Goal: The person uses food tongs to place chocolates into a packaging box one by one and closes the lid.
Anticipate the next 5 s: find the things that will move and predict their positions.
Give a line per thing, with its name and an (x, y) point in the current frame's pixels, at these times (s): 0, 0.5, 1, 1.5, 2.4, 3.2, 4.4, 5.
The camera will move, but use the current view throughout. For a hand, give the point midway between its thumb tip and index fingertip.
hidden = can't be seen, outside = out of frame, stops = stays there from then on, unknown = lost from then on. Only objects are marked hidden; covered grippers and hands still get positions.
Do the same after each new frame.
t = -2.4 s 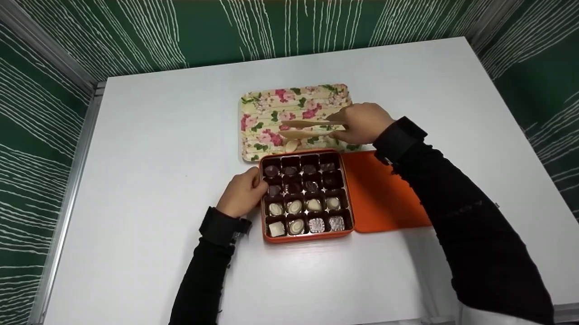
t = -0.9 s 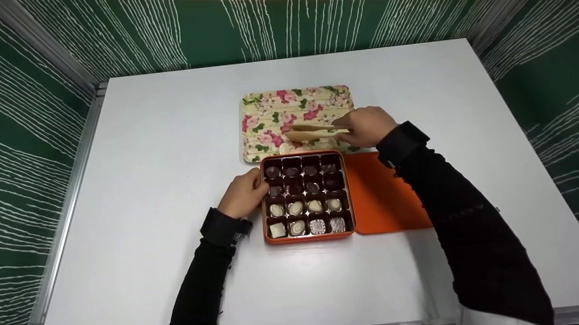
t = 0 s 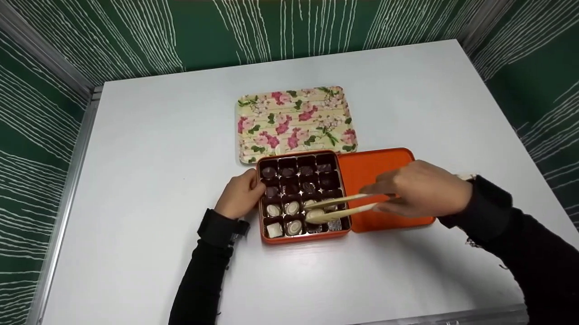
wooden food tongs: (380, 200) (381, 207) (381, 204) (379, 188) (329, 140) (349, 129) (356, 132) (362, 138)
right hand: (381, 201) (376, 212) (371, 212) (373, 190) (333, 140) (348, 129) (354, 126) (361, 134)

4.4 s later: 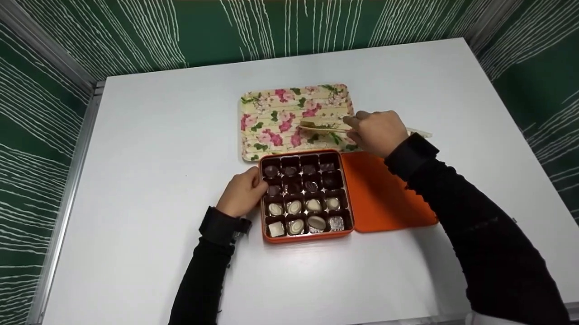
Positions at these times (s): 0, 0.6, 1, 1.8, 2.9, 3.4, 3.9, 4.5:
wooden food tongs: (360, 131) (366, 137) (364, 133) (355, 135) (409, 205) (409, 207) (409, 201) (371, 127)
round white chocolate: hidden (309, 133) (319, 132) (311, 136) (339, 218) (339, 220) stops
right hand: (359, 125) (365, 133) (369, 132) (361, 132) (408, 209) (404, 210) (402, 206) (380, 127)

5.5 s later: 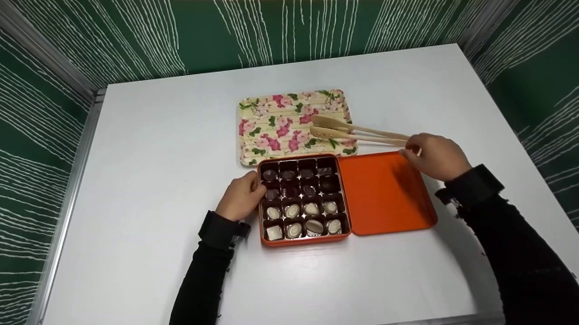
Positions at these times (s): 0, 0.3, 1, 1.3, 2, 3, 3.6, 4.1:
wooden food tongs: (364, 135) (385, 129) stops
orange square box lid: (386, 192) (387, 192) (404, 184) (393, 159) (302, 151) (305, 161) (307, 186) (308, 194)
left hand: (271, 187) (273, 186) (273, 186) (274, 185) (272, 164) (260, 156) (273, 167) (276, 175)
right hand: (414, 150) (429, 176) (451, 168) (441, 145) (354, 135) (364, 144) (350, 156) (349, 166)

